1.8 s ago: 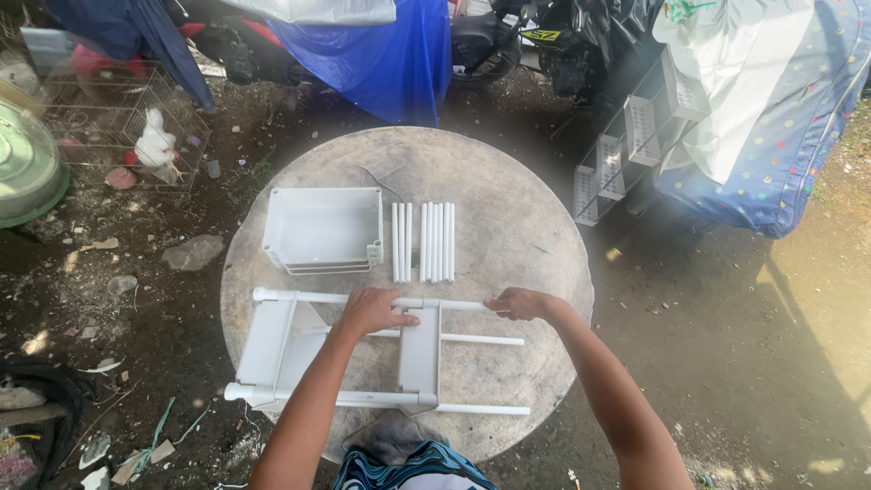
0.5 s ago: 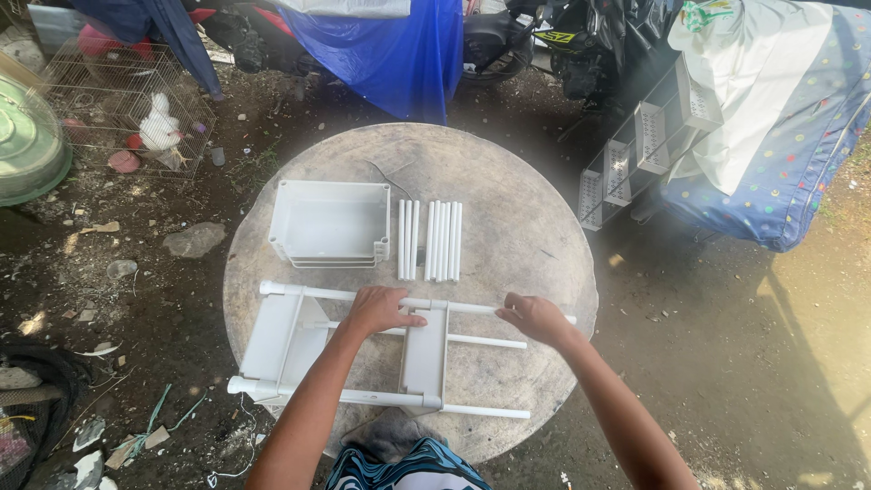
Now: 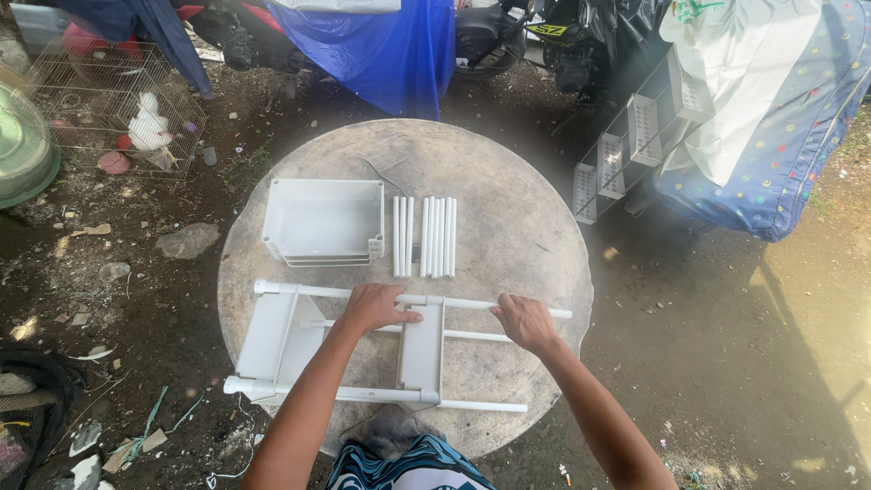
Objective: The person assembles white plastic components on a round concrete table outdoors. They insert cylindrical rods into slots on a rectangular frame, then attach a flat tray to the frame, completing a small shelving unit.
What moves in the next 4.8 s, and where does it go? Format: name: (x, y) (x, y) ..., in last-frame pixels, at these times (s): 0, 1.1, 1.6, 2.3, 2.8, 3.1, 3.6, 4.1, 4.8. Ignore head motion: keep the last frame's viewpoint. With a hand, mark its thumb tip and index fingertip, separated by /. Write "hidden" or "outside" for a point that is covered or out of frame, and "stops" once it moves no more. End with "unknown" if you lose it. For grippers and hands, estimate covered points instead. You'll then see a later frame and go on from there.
right hand: (492, 309)/(509, 315) (489, 311)/(508, 313) (491, 300)/(512, 318) (496, 309)/(515, 313) (496, 312)/(505, 314) (507, 314)/(519, 306) (501, 308)/(525, 322) (512, 314)/(519, 303) (511, 306)/(521, 320)

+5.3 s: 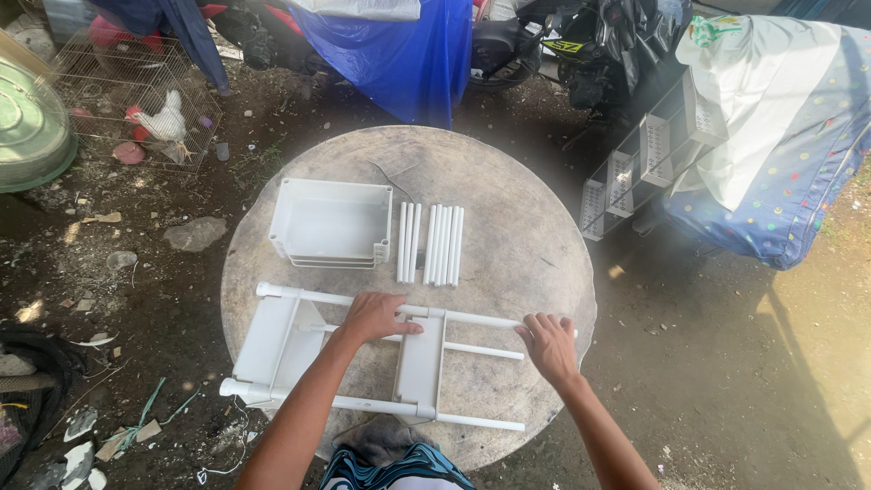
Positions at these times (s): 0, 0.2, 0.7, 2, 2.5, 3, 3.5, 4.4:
right hand: (515, 328)/(524, 327) (518, 324)/(519, 334) (493, 327)/(501, 317) (492, 325)/(497, 330) (512, 340)/(510, 323) (557, 331)/(553, 329) (567, 327)/(562, 322) (571, 318)/(566, 342)

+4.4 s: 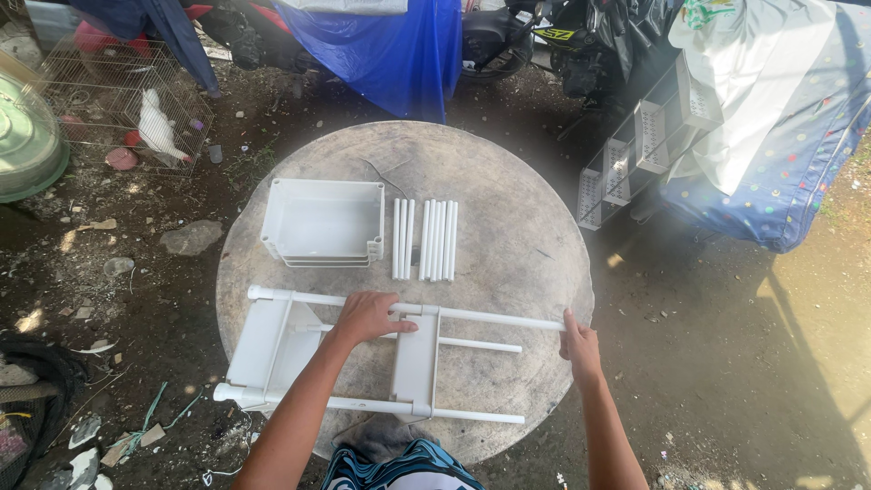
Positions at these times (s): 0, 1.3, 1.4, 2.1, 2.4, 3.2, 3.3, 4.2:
white plastic shelf frame: (333, 353) (335, 355) (335, 354) (338, 351) (339, 332) (347, 340) (352, 343) (352, 351)
white plastic rod: (506, 320) (544, 261) (531, 248) (497, 245) (473, 241) (453, 241) (443, 241) (443, 241)
left hand: (417, 333)/(387, 321) (417, 331)/(386, 320) (418, 332)/(388, 320) (419, 339)/(387, 325) (419, 338)/(389, 325) (426, 343)/(398, 329) (429, 342)/(401, 326) (421, 375)/(399, 349)
right hand: (568, 310)/(564, 334) (571, 310)/(559, 315) (550, 301)/(542, 305) (479, 276)/(482, 275) (469, 280)/(477, 269) (450, 279)/(464, 267) (457, 286)/(470, 277) (478, 348)/(443, 347)

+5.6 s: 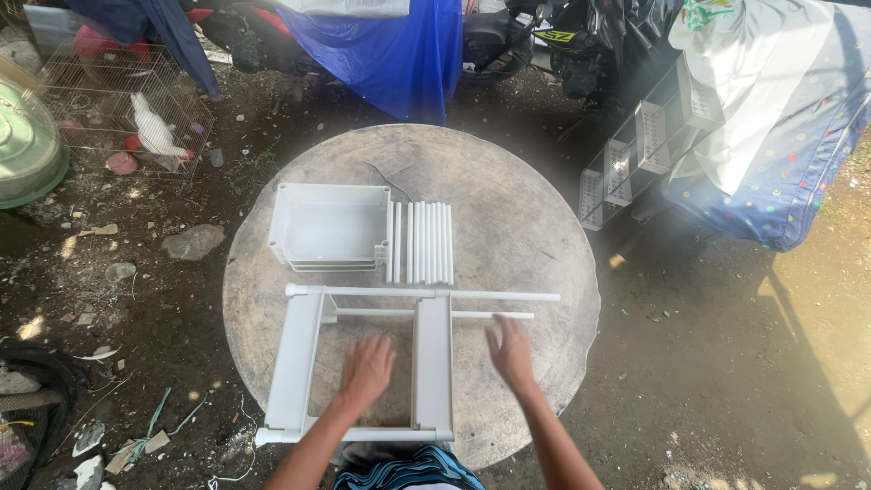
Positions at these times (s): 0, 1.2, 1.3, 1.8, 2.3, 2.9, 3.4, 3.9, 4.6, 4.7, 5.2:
white plastic shelf frame: (362, 365) (342, 376) stops
left hand: (395, 351)/(388, 352) (411, 336)/(384, 296) (412, 336)/(383, 297) (411, 335)/(384, 299) (410, 348)/(385, 298) stops
right hand: (485, 325)/(491, 311) (477, 312)/(497, 321) (476, 309)/(497, 322) (477, 308)/(495, 319) (487, 312)/(504, 319) (484, 307)/(504, 322) (487, 312)/(500, 314) (484, 308)/(505, 326) (488, 311)/(500, 310) (489, 311)/(501, 314) (482, 304)/(501, 322)

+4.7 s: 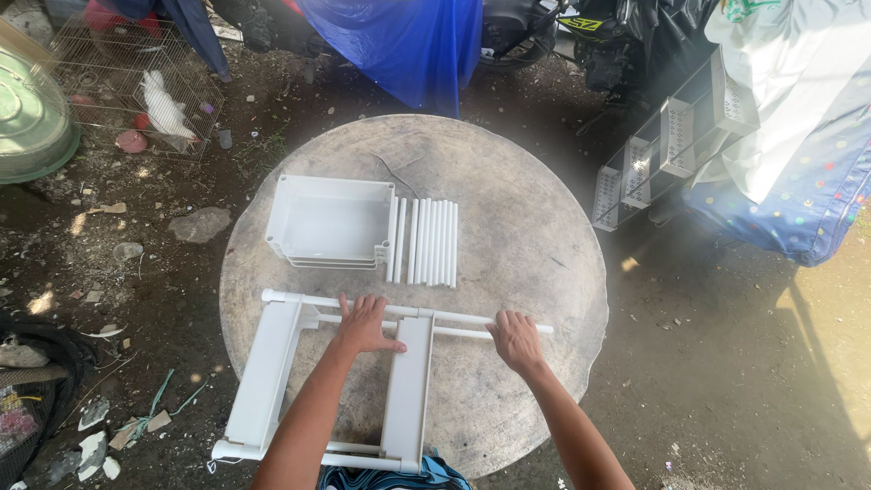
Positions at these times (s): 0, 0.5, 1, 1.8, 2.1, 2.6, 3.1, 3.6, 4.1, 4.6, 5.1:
right hand: (488, 324)/(501, 328) (482, 316)/(501, 335) (481, 326)/(495, 326) (487, 325)/(504, 335) (493, 327)/(503, 324) (490, 320)/(504, 335) (498, 324)/(514, 330) (498, 327)/(515, 341) (496, 325)/(513, 322) (500, 331)/(516, 338) (500, 331)/(510, 330)

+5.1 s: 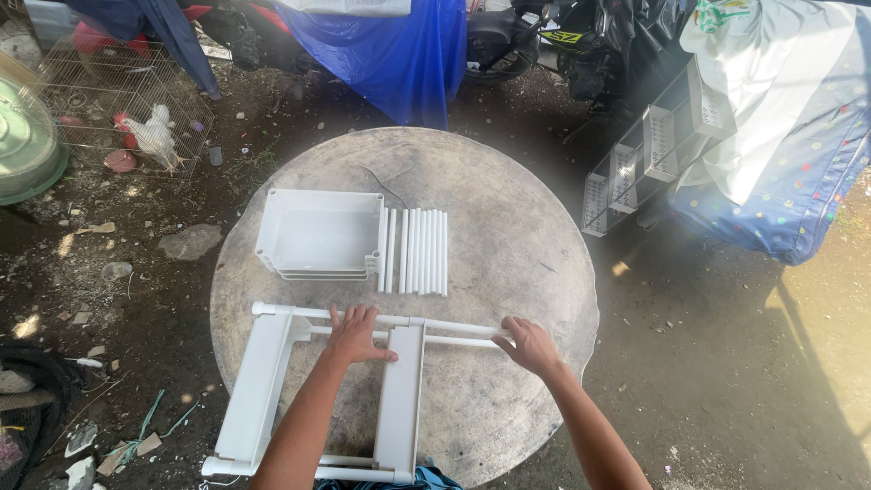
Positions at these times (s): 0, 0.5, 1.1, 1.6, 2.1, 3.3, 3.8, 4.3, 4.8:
white plastic shelf frame: (325, 392) (326, 392) (326, 392) (325, 391) (326, 390) (333, 378) (330, 380) (333, 394) (360, 349)
white plastic rod: (486, 329) (485, 330) (486, 327) (486, 330) (495, 316) (467, 252) (449, 250) stops
left hand: (396, 365)/(375, 312) (397, 365)/(376, 311) (396, 365)/(375, 312) (397, 364)/(375, 310) (397, 364)/(376, 312) (396, 367)/(374, 317) (396, 368)/(376, 318) (398, 340)/(377, 334) (410, 395)/(394, 389)
right hand: (496, 336)/(505, 335) (500, 334)/(507, 338) (509, 334)/(515, 324) (516, 336)/(516, 333) (549, 316)/(537, 327) (469, 284)/(472, 282) (454, 293)/(461, 288) (470, 379)/(453, 381) (459, 369)/(450, 354)

